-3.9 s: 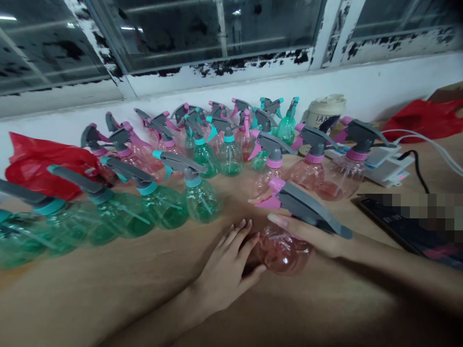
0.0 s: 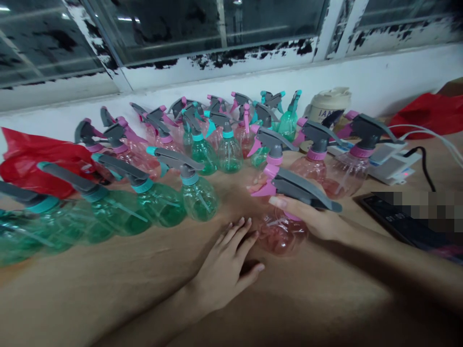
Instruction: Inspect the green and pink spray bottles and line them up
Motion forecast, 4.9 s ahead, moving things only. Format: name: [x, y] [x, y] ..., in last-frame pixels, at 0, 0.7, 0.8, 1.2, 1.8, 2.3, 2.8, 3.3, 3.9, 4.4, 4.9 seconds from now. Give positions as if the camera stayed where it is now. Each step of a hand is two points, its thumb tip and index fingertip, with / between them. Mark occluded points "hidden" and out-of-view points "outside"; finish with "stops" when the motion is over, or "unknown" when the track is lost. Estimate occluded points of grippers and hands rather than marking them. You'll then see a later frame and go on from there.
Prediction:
pink spray bottle with gray trigger head: [284, 219] [286, 221] [285, 222] [283, 224] [284, 224] [287, 221] [289, 219] [275, 211] [234, 184] stops
left hand: [260, 266]/[257, 235] [261, 267]/[258, 235] [262, 268]/[258, 236] [263, 268]/[259, 236] [262, 269]/[258, 237] [260, 265]/[258, 234] [260, 263]/[259, 233] [248, 255]/[246, 238] [250, 257]/[249, 240] [252, 258]/[254, 240] [251, 257]/[256, 239]
right hand: [268, 204]/[256, 182] [277, 205]/[264, 197] [275, 205]/[266, 197] [270, 204]/[267, 202] [271, 203]/[263, 199] [275, 205]/[259, 187] [276, 228]/[272, 196] [275, 226]/[280, 202] [228, 192]/[243, 176] [248, 189]/[256, 168] [271, 174]/[284, 153]

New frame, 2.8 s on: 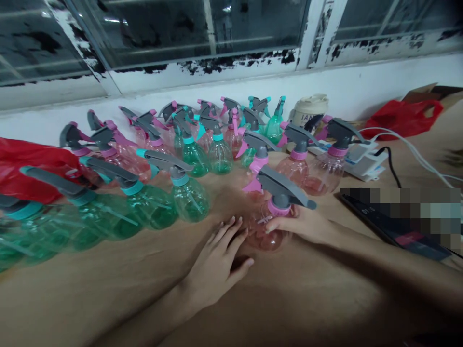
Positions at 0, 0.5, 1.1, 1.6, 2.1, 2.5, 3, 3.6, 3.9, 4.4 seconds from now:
pink spray bottle with gray trigger head: [273, 215] [261, 208] [224, 185] stops
pink spray bottle with gray trigger head: [258, 165] [258, 165] [258, 165] [258, 165] [258, 165] [264, 176] [291, 241] [320, 261] [331, 271] [315, 259]
left hand: [251, 260]/[249, 231] [239, 252]/[237, 236] [241, 255]/[240, 238] [243, 256]/[244, 238] [242, 255]/[246, 237] [244, 254]/[250, 237] [282, 272]/[266, 216] [311, 296]/[292, 229] [275, 289]/[265, 232] [262, 265]/[259, 231]
right hand: [263, 223]/[258, 194] [261, 222]/[266, 200] [218, 192]/[233, 177] [236, 189]/[244, 169] [258, 175]/[270, 154] [256, 187]/[270, 167] [292, 269]/[301, 233] [306, 241]/[289, 228] [300, 231]/[287, 229] [298, 229]/[292, 233]

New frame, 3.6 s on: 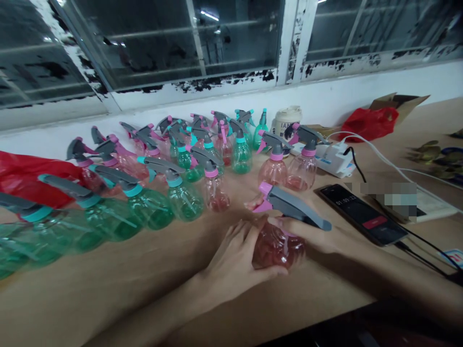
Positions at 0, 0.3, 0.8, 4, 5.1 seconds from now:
pink spray bottle with gray trigger head: [281, 234] [275, 231] [262, 221] [236, 199] [234, 195]
left hand: [287, 273]/[270, 219] [260, 275]/[251, 225] [250, 256]/[246, 226] [245, 253]/[237, 231] [243, 251]/[237, 230]
right hand: [271, 221]/[259, 212] [267, 213]/[259, 214] [264, 211]/[263, 217] [231, 201]/[237, 197] [233, 189]/[225, 183]

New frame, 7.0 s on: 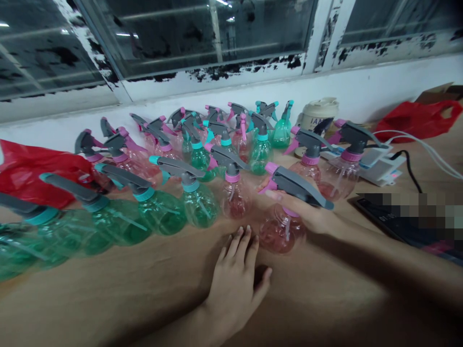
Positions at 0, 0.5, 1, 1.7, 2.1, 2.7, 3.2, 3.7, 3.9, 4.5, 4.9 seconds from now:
pink spray bottle with gray trigger head: [284, 218] [284, 219] [283, 221] [286, 218] [280, 192] [267, 181] stops
pink spray bottle with gray trigger head: [306, 169] [306, 169] [306, 169] [306, 169] [306, 169] [306, 169] [306, 169] [306, 169] [306, 169] [306, 169] [326, 194]
right hand: [268, 195]/[263, 193] [267, 194]/[272, 199] [265, 207]/[262, 200] [289, 231]/[286, 205] [278, 201]/[280, 180] [263, 185]/[271, 173] [269, 190]/[277, 165] [330, 168]/[329, 156] [312, 171]/[317, 154] [306, 171]/[309, 165] [327, 195]/[326, 183]

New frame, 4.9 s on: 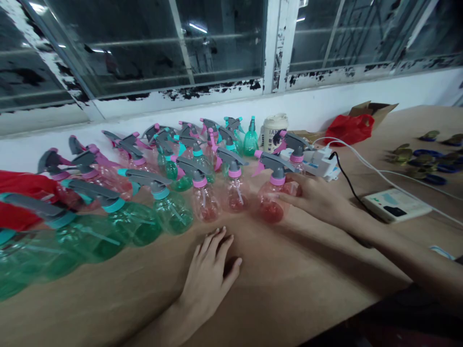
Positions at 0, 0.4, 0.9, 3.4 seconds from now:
pink spray bottle with gray trigger head: [274, 192] [275, 234] [286, 247] [269, 215]
left hand: [235, 257]/[234, 238] [268, 278]/[251, 227] [285, 277]/[268, 229] [248, 261]/[246, 235]
right hand: [276, 193]/[279, 184] [279, 243]/[300, 242] [281, 256]/[271, 215] [262, 196]/[258, 195]

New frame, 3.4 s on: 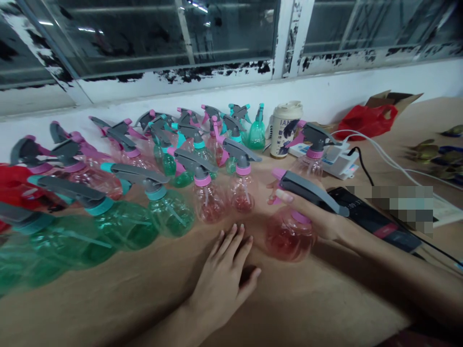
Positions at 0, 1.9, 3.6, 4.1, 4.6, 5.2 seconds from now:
pink spray bottle with gray trigger head: [292, 226] hidden [294, 230] [292, 231] [293, 231] [290, 238]

